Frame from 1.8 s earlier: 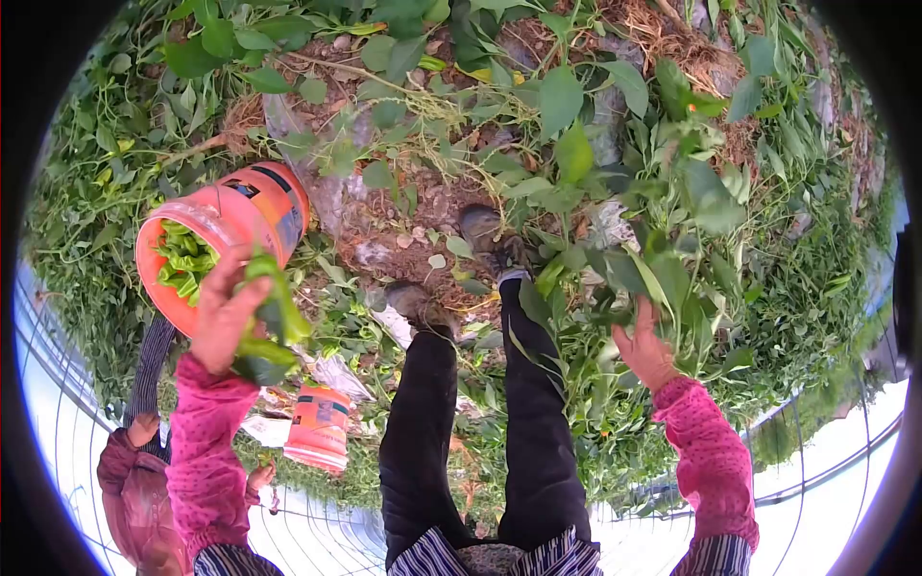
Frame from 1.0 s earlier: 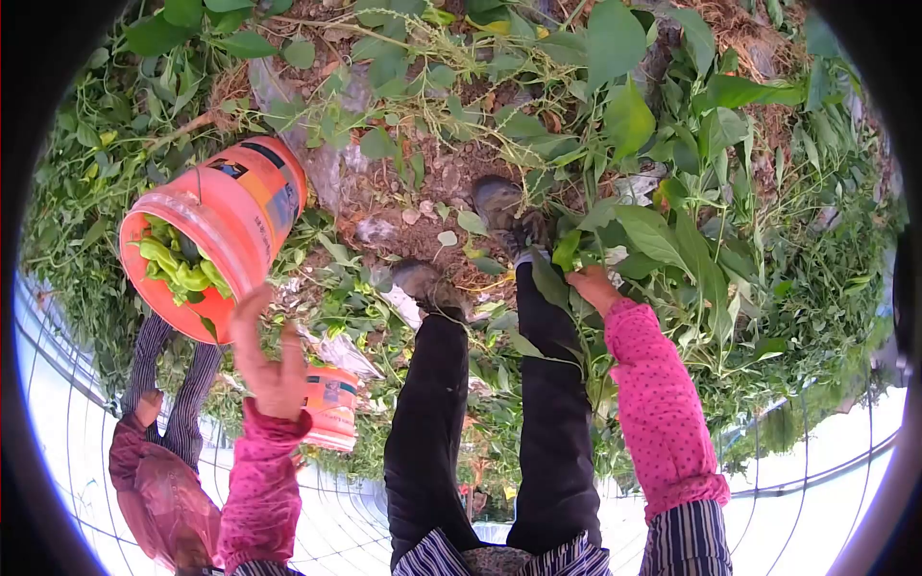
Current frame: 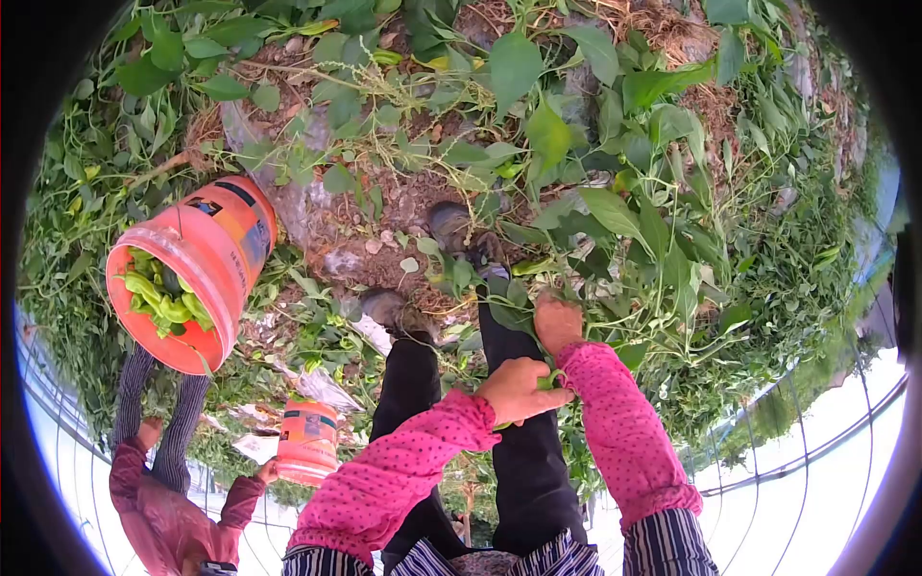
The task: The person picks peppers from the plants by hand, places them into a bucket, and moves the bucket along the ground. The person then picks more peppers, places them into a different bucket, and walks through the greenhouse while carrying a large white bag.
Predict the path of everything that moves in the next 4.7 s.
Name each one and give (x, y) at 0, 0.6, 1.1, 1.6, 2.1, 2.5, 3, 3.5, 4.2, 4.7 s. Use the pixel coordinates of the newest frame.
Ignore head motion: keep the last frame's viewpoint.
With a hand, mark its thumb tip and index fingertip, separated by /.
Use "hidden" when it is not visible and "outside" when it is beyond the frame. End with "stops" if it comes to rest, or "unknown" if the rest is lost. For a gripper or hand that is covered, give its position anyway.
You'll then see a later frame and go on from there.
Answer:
leafy pepper plant: (634, 266) (618, 239) (658, 229) (658, 306) (674, 322) (685, 318) (688, 342) (634, 327) (564, 254) (564, 254)
handful of green peppers: (536, 389) (421, 347) (437, 352) (602, 474) (622, 361) (645, 358) (539, 333) (376, 378) (200, 412) (163, 311)
left hand: (570, 398)/(541, 398) (443, 321)/(436, 325) (465, 330)/(458, 334) (636, 509)/(630, 501) (661, 375)/(658, 379) (677, 378)/(667, 374) (568, 345)/(565, 328) (602, 423)/(597, 401) (190, 381)/(196, 381) (146, 330)/(142, 322)
right hand: (541, 317)/(546, 306) (641, 194)/(638, 194) (686, 266)/(684, 254) (680, 361)/(674, 344) (680, 385)/(675, 373) (671, 394)/(676, 379) (673, 433)/(671, 408) (602, 430)/(600, 402) (586, 297)/(588, 268) (659, 152)/(668, 124)

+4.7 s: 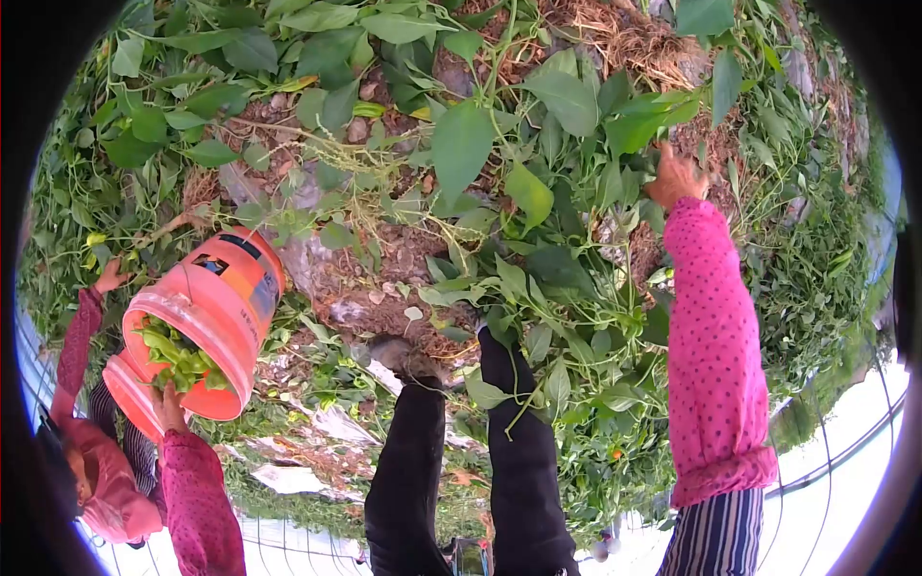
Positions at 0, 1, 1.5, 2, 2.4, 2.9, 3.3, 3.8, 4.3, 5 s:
large light green pepper: hidden (556, 271) (360, 250) (226, 461) (191, 434) (129, 445) (141, 404) (149, 343) hidden hidden
leafy pepper sprig: hidden hidden (442, 356) outside outside (187, 545) (170, 528) (400, 204) hidden hidden
uprooted branching pepper plant: hidden hidden hidden (359, 9) (359, 9) (359, 9) (359, 9) (359, 9) (359, 9) (311, 3)
left hand: (163, 378)/(159, 370) (523, 277)/(522, 272) (359, 320)/(363, 314) (319, 558)/(329, 534) (239, 536)/(249, 519) (141, 478)/(148, 504) (156, 445)/(170, 458) (235, 446)/(242, 435) (256, 392)/(283, 368) (294, 224)/(297, 173)
right hand: (659, 188)/(667, 156) (467, 393)/(467, 377) (513, 418)/(523, 385) outside/(303, 492) outside/(284, 544) (195, 560)/(200, 553) (196, 566)/(195, 558) (363, 307)/(405, 258) outside outside

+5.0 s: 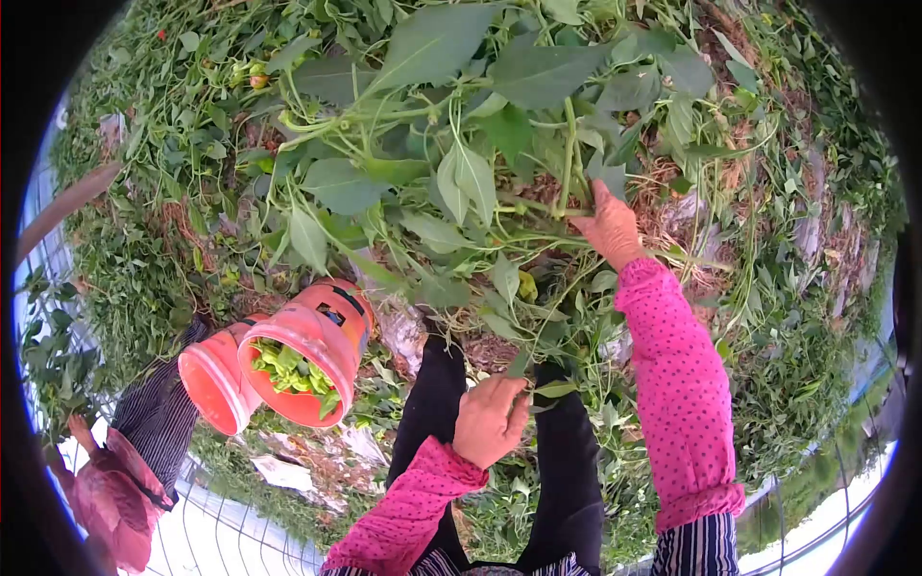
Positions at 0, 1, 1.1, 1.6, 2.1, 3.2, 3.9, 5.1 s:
uprooted branching pepper plant: (475, 180) (511, 281) (483, 278) (471, 318) (480, 315) (471, 311) (483, 319) (521, 323)
wrinkled green pepper: hidden hidden hidden hidden hidden (599, 281) (601, 389) (629, 441)
left hand: (522, 402)/(522, 386) (454, 401)/(448, 371) (445, 401)/(446, 379) (469, 514)/(469, 500) (515, 390)/(507, 357) (510, 400)/(509, 369) (575, 413)/(572, 362) (615, 367)/(609, 372)
right hand: (574, 218)/(594, 186) (692, 289)/(693, 292) (653, 233)/(658, 232) (487, 374)/(502, 345) (570, 348)/(568, 331) (607, 266)/(599, 272) (622, 387)/(611, 380) (669, 403)/(651, 409)

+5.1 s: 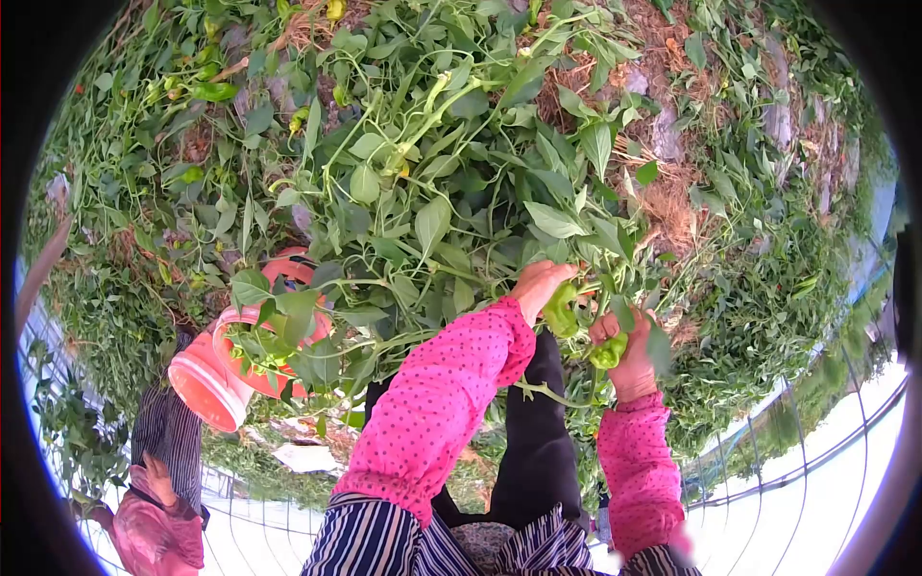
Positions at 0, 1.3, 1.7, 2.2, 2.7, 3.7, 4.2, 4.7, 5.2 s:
uprooted branching pepper plant: (454, 238) (413, 227) (381, 234) (178, 375) (361, 215) (434, 159) (434, 159) (434, 159) hidden
wrinkled green pepper: (608, 350) (591, 386) (544, 373) (218, 415) (268, 327) hidden hidden hidden hidden
small green pepper: (560, 310) (563, 368) (487, 394) (253, 411) hidden hidden hidden hidden hidden
left hand: (571, 268)/(567, 275) (559, 324)/(562, 320) (474, 326)/(488, 323) (230, 386)/(231, 376) (319, 390)/(321, 380) (298, 382)/(305, 377) (234, 384)/(242, 372) (189, 230)/(205, 224) unknown
right hand: (643, 301)/(623, 310) (576, 336)/(569, 338) (506, 312)/(509, 322) (151, 406)/(154, 399) (375, 264)/(358, 234) (585, 480)/(601, 475) (568, 477)/(587, 461) (677, 421)/(686, 404) (707, 25)/(700, 33)

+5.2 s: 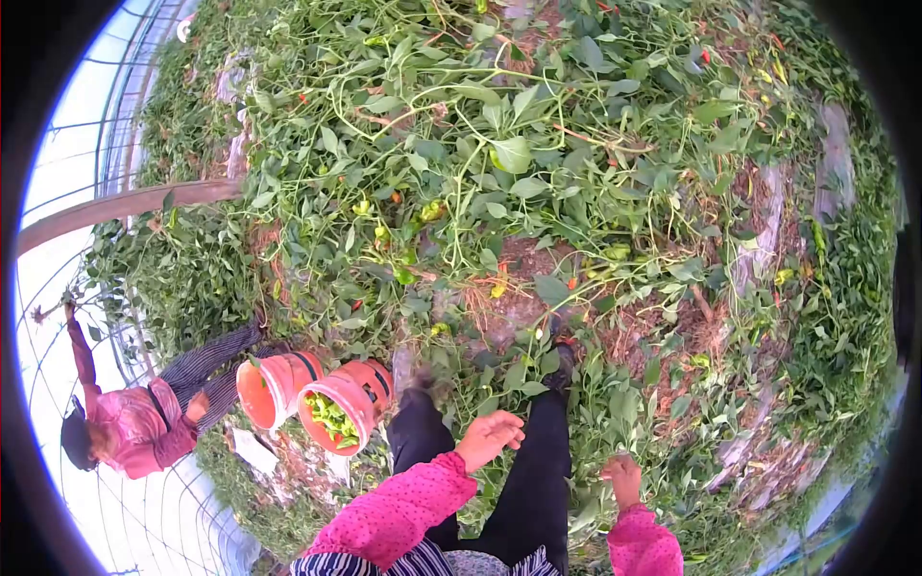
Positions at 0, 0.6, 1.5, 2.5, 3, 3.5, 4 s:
long-stemmed pepper plant: (490, 151) (490, 151) (475, 184) (478, 367) (464, 376) (446, 376) (459, 365)
left hand: (514, 430)/(521, 426) (478, 363)/(482, 356) (502, 210)/(508, 211) (416, 427)/(418, 430) (461, 404)/(457, 382) (444, 407)/(437, 402) (463, 409)/(462, 386)
right hand: (612, 462)/(608, 462) (571, 81)/(573, 71) (545, 134)/(548, 132) (499, 444)/(501, 437) (503, 444)/(508, 431) (585, 216)/(588, 186) (501, 397)/(507, 389)

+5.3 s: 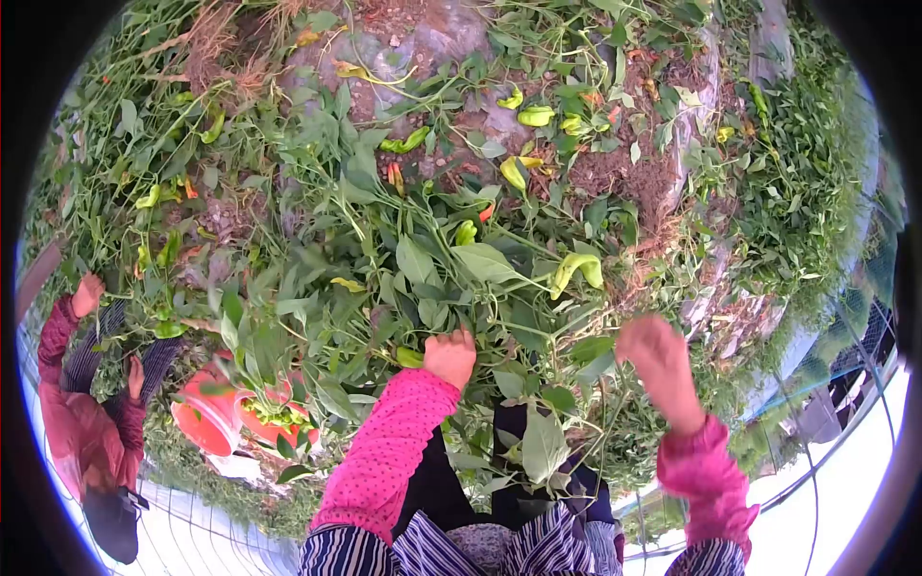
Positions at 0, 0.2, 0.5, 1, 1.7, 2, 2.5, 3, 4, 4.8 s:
long-stemmed pepper plant: (418, 310) (405, 318) (408, 319) (405, 314) (408, 311) (403, 318) (417, 294) (413, 266) (344, 264) (344, 264)
long green pepper: (411, 357) (411, 366) (414, 366) (415, 362) (418, 351) (415, 348) (416, 355) (389, 403) (321, 536) (276, 530)
curved pale green pepper: (575, 269) (570, 273) (608, 282) (574, 265) (552, 199) (480, 197) (611, 266) (655, 363) (273, 490) (254, 492)
curved yellow-green pepper: (514, 173) (514, 173) (514, 173) (514, 173) (514, 173) (511, 172) (660, 272) (648, 335) (229, 453) (234, 478)
left hand: (459, 349)/(458, 331) (460, 354)/(459, 333) (462, 354)/(462, 334) (464, 350)/(462, 332) (466, 337)/(463, 319) (465, 337)/(460, 321) (464, 341)/(462, 321) (479, 351)/(448, 308) (257, 501)/(290, 462) (239, 505)/(235, 475)
right hand: (627, 343)/(624, 340) (595, 273)/(608, 263) (597, 286)/(610, 277) (587, 278)/(596, 265) (572, 203)/(566, 198) (493, 196)/(505, 186) (642, 281)/(624, 277) (663, 375)/(647, 351) (291, 492)/(242, 467) (275, 492)/(258, 467)

